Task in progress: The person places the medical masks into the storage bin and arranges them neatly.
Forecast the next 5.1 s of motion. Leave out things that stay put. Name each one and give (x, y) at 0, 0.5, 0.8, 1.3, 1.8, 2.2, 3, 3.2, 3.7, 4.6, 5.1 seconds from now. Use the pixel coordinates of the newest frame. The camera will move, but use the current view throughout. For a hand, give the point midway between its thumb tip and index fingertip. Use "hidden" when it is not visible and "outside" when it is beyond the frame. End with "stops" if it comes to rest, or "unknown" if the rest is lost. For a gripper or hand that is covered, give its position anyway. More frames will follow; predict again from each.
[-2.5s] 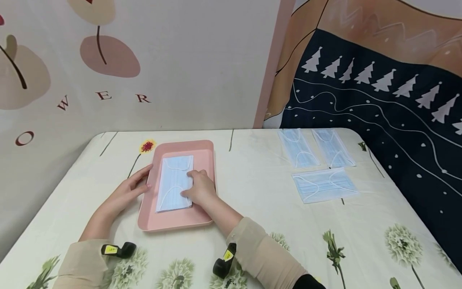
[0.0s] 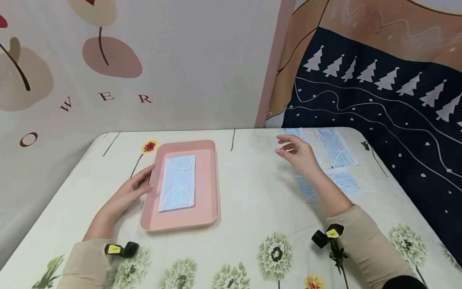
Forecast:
light blue medical mask: (299, 144) (299, 144) (299, 144) (299, 144) (299, 144) (302, 148) (301, 147) (301, 146) (298, 146) (295, 142) (289, 140)
right hand: (270, 144) (289, 138) (296, 137) (300, 137) (303, 141) (302, 142) (301, 143) (301, 143) (300, 141) (299, 138) (294, 136)

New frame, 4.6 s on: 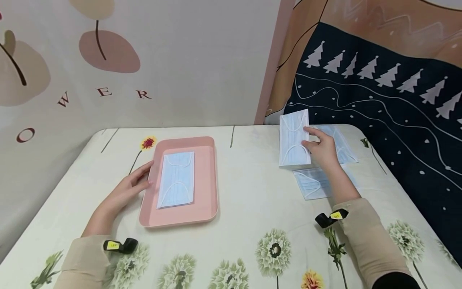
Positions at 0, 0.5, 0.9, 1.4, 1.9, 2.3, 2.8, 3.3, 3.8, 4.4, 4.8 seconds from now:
light blue medical mask: (295, 139) (289, 137) (279, 139) (263, 142) (246, 143) (232, 146) (217, 152) (200, 159) (185, 167) (178, 172) (176, 173)
right hand: (298, 135) (294, 133) (283, 135) (263, 138) (246, 138) (233, 140) (219, 145) (201, 153) (184, 160) (178, 162) (175, 165)

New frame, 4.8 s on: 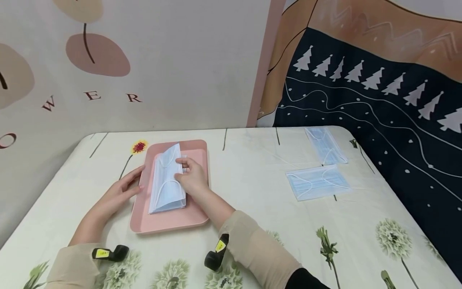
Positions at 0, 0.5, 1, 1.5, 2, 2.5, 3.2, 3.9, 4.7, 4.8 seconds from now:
right hand: (168, 169) (171, 172) (172, 176) (171, 178) (171, 178) (170, 175) (191, 172) (238, 164) (293, 157) (299, 156)

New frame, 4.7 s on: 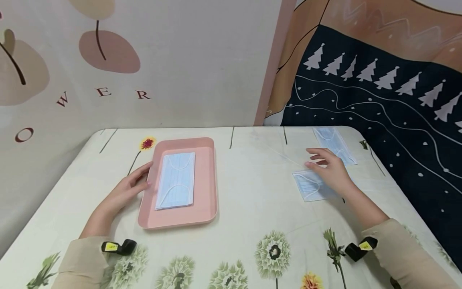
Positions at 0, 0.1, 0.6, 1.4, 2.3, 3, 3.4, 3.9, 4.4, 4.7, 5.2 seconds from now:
light blue medical mask: (335, 145) (335, 145) (335, 145) (335, 146) (333, 147) (335, 146) (337, 142) (338, 136) (334, 136) (329, 136) (319, 138)
right hand: (301, 157) (307, 156) (332, 148) (340, 144) (338, 145) (340, 145) (341, 141) (345, 137) (340, 137) (335, 137) (325, 139)

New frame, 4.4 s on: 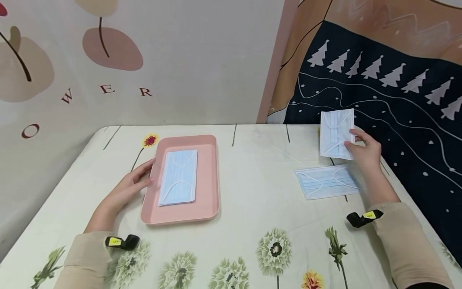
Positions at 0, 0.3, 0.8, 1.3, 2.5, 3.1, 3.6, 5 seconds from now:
light blue medical mask: (337, 134) (332, 134) (322, 136) (310, 135) (253, 147) (219, 153) (199, 157) (178, 173)
right hand: (344, 135) (338, 135) (328, 138) (317, 137) (259, 150) (225, 155) (203, 158) (181, 170)

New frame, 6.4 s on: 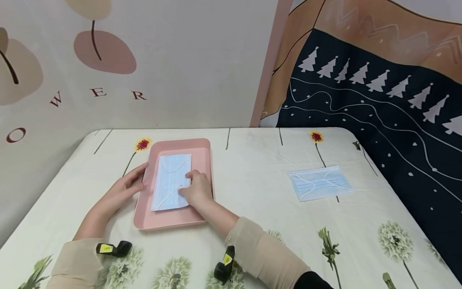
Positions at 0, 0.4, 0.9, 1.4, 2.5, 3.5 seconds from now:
right hand: (175, 183) (173, 178) (175, 176) (201, 172) (276, 167) (304, 168)

